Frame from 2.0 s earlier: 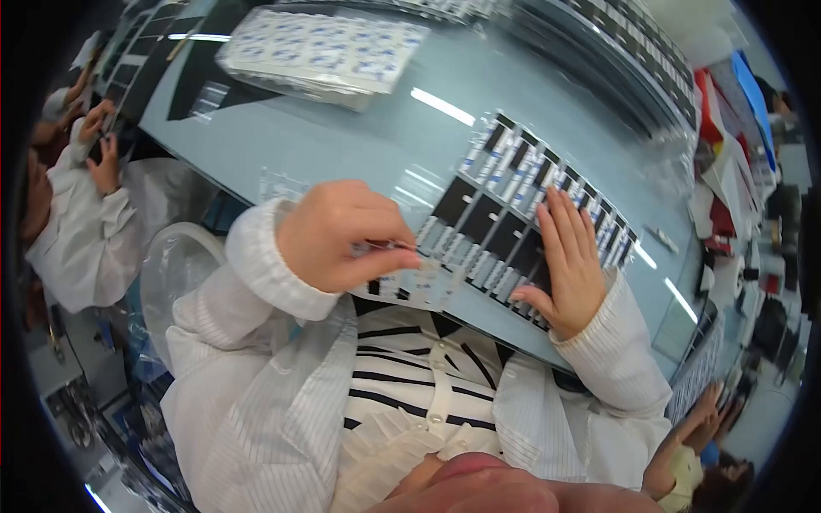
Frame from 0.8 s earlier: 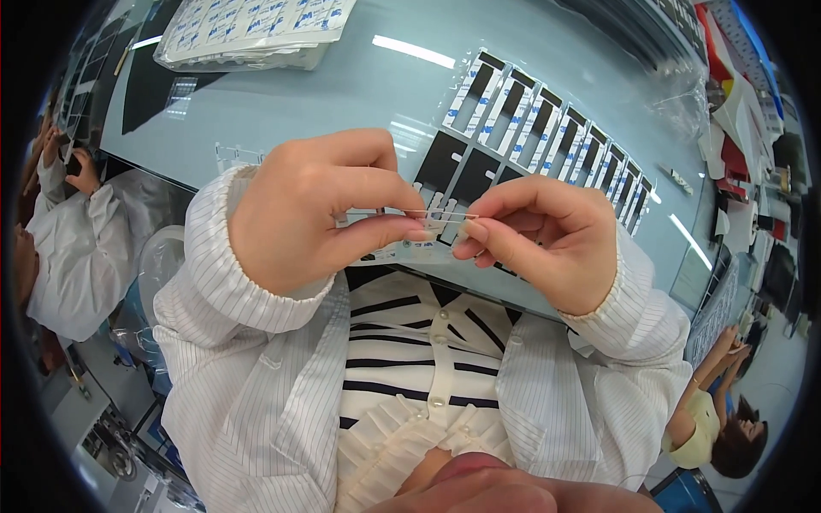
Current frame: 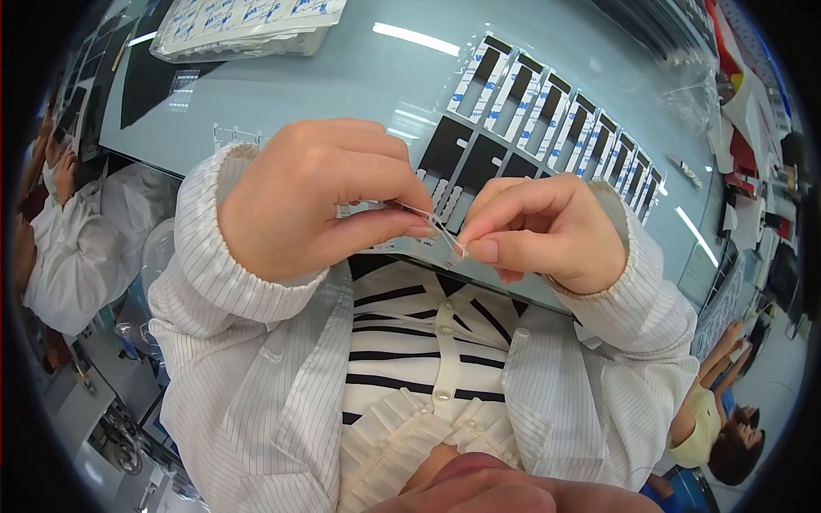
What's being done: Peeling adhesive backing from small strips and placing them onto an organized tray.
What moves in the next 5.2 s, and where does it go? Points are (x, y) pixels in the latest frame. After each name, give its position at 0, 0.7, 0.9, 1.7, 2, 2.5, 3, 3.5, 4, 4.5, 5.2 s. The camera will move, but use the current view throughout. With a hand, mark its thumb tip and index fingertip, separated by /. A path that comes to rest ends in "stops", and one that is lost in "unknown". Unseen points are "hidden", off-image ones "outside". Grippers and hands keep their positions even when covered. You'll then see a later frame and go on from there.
clear backing sheet of white 3M adhesive frames: (398, 224) (383, 262) (382, 263) (382, 186) (367, 181) (367, 282) (392, 278) (390, 274) stops
white 3M adhesive frame: hidden (438, 258) (437, 259) (424, 331) (460, 314) (458, 182) (457, 176) (455, 176) (452, 180) (450, 178) (443, 172)
left hand: (406, 227)/(411, 210) (388, 260)/(396, 244) (396, 251)/(399, 238) (394, 163)/(365, 148) (365, 166)/(331, 155) (355, 272)/(345, 258) (369, 254)/(355, 257) (369, 247)/(346, 260) (369, 248)/(346, 263) (355, 252)/(335, 258) (376, 251)/(334, 264)
right hand: (477, 238)/(459, 236) (487, 225)/(459, 210) (477, 246)/(466, 230) (466, 342)/(454, 348) (522, 314)/(512, 308) (494, 165)/(490, 153) (485, 174)/(483, 160) (485, 173)/(483, 157) (483, 172)/(484, 157) (482, 171)/(480, 154) (478, 171)/(478, 155)

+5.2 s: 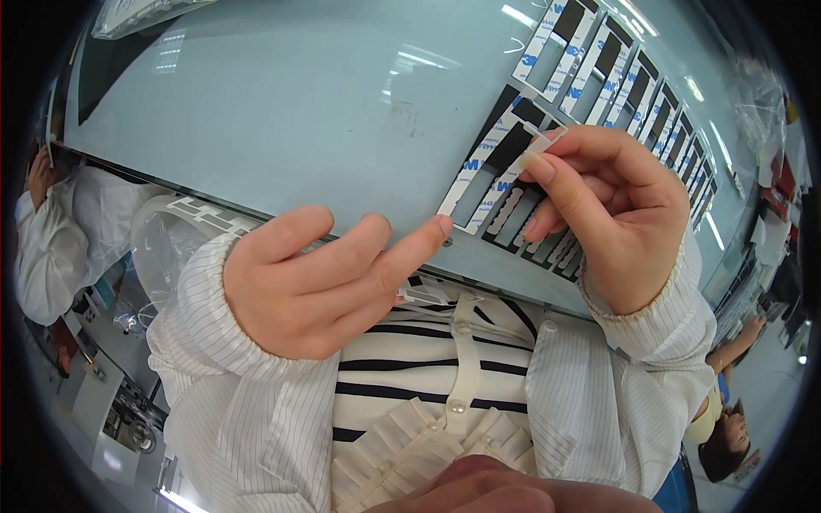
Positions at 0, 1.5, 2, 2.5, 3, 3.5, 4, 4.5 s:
clear backing sheet of white 3M adhesive frames: (410, 295) (422, 300) (424, 296) (429, 289) (486, 286) (475, 346) (444, 332) (433, 244)
white 3M adhesive frame: (495, 169) (485, 162) (490, 155) (489, 154) (499, 163) stops
white 3M adhesive frame: hidden hidden hidden hidden hidden hidden (503, 330) (520, 297)
left hand: (396, 267)/(341, 285) (391, 287)/(363, 295) (384, 288)/(365, 290) (386, 287)/(376, 280) (432, 284)/(427, 259) (441, 329)/(474, 326) (431, 332)/(448, 322) (400, 197)/(373, 184)
right hand: (540, 170)/(538, 145) (531, 155)/(545, 134) (527, 206)/(550, 98) (495, 240)/(518, 73) (552, 285)/(551, 261) (482, 334)/(465, 320) (538, 323)/(534, 307) (560, 318)/(560, 311)

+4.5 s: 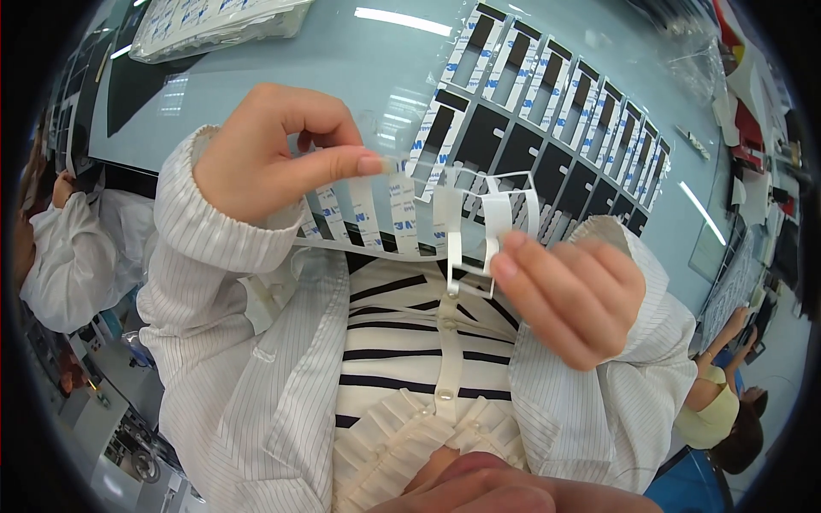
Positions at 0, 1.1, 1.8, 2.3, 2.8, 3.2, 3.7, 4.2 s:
clear backing sheet of white 3M adhesive frames: (400, 212) (428, 273) (425, 273) (425, 272) (426, 270) (429, 270) (433, 272) (439, 274)
white 3M adhesive frame: (475, 246) (485, 174) (482, 174) (481, 175) (481, 173) (477, 167) stops
left hand: (371, 174)/(353, 169) (389, 257)/(374, 264) (405, 260)/(376, 263) (402, 257)/(370, 267) (403, 261)/(371, 267) (405, 254)/(363, 274) (405, 256)/(366, 274) (400, 266)/(372, 271)
right hand: (519, 267)/(510, 251) (519, 155)/(514, 141) (515, 162)/(517, 144) stops

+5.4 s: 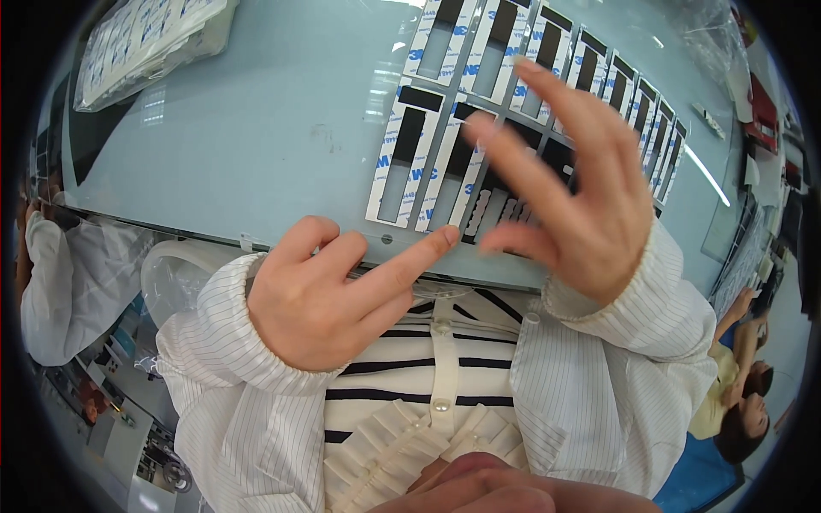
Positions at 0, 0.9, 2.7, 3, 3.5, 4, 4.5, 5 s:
clear backing sheet of white 3M adhesive frames: (430, 290) (400, 279) (382, 321) (404, 250) (397, 234) (447, 314) (441, 311) (432, 312)
white 3M adhesive frame: hidden hidden (451, 314) (482, 293) (464, 400) (508, 193) (496, 199) (488, 200)
left hand: (376, 283)/(361, 289) (355, 265)/(339, 265) (374, 341)/(378, 302) (370, 213)/(347, 203) (370, 169)/(323, 161) (413, 308)/(389, 307) (401, 307)/(383, 302) (415, 307)/(378, 308)
right hand: (490, 221)/(496, 120) (515, 329)/(501, 218) (491, 310)/(490, 290) (529, 302)/(517, 299) (505, 394)/(509, 416) (555, 176)/(547, 158) (535, 192)/(536, 169) (527, 195)/(529, 172)

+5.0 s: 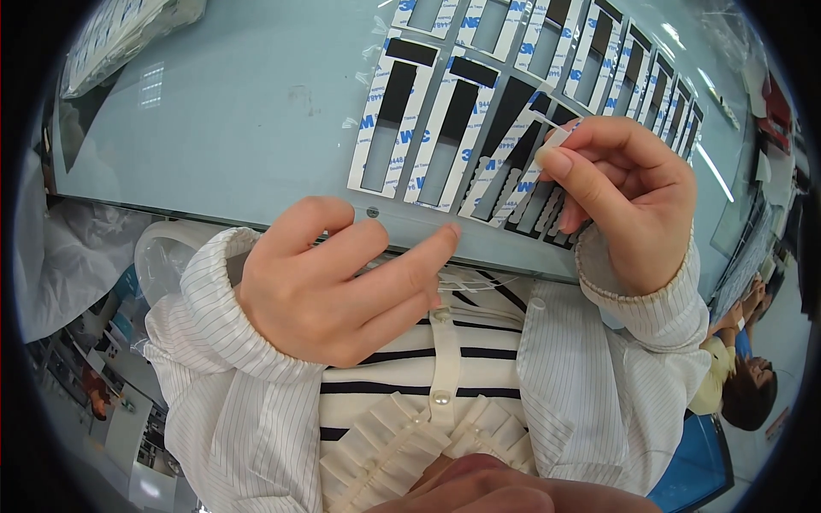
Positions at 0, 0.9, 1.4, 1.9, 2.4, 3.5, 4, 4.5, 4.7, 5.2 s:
clear backing sheet of white 3M adhesive frames: (449, 282) (436, 286) (431, 286) (444, 289) (448, 287) (463, 245) (474, 251) (467, 255) (472, 260) (441, 257)
clear sheet with two rows of black parts: (535, 87) (535, 87) (535, 87) (535, 87) (535, 87) (535, 87) (535, 87) (535, 87) (535, 87) (520, 68)
white 3M adhesive frame: (512, 164) (501, 160) (492, 157) (492, 158) (486, 160) (494, 105) (503, 115) (500, 122) (502, 123) (447, 123)
left hand: (430, 276)/(390, 276) (419, 278)/(371, 278) (419, 277)/(346, 289) (422, 276)/(363, 287) (420, 279)/(382, 279) (431, 243)/(389, 234) (422, 254)/(476, 195) (428, 258)/(454, 210) (429, 257)/(451, 215) (407, 248)/(394, 238)
right hand: (554, 160)/(555, 138) (541, 153)/(542, 130) (534, 153)/(536, 126) (535, 158)/(538, 132) (528, 162)/(539, 138) (549, 98)/(569, 55) (519, 257)/(491, 130) (515, 250)/(482, 96) (516, 308)/(499, 147) (504, 189)/(542, 47)

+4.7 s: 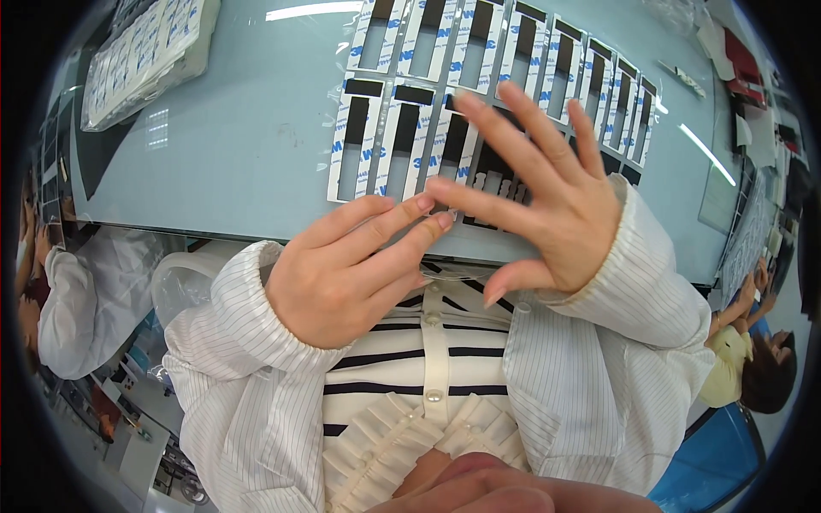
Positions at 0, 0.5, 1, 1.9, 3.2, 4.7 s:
clear backing sheet of white 3M adhesive frames: (439, 274) (408, 273) (446, 310) (421, 348) (391, 318) (414, 299)
clear sheet with two rows of black parts: (494, 101) (456, 91) (464, 100) stops
white 3M adhesive frame: (452, 154) (401, 166) stops
white 3M adhesive frame: hidden hidden hidden (469, 354) (460, 297) (449, 185)
left hand: (404, 276)/(415, 238) (380, 268)/(366, 260) (404, 291)/(383, 291) (394, 352)/(398, 337) (382, 284)/(377, 276) (385, 303)/(361, 286)
right hand: (477, 312)/(450, 175) (459, 211)/(469, 82) (514, 288)/(506, 281) (460, 302)/(439, 280) (506, 308)/(492, 306) (484, 171)/(478, 150)

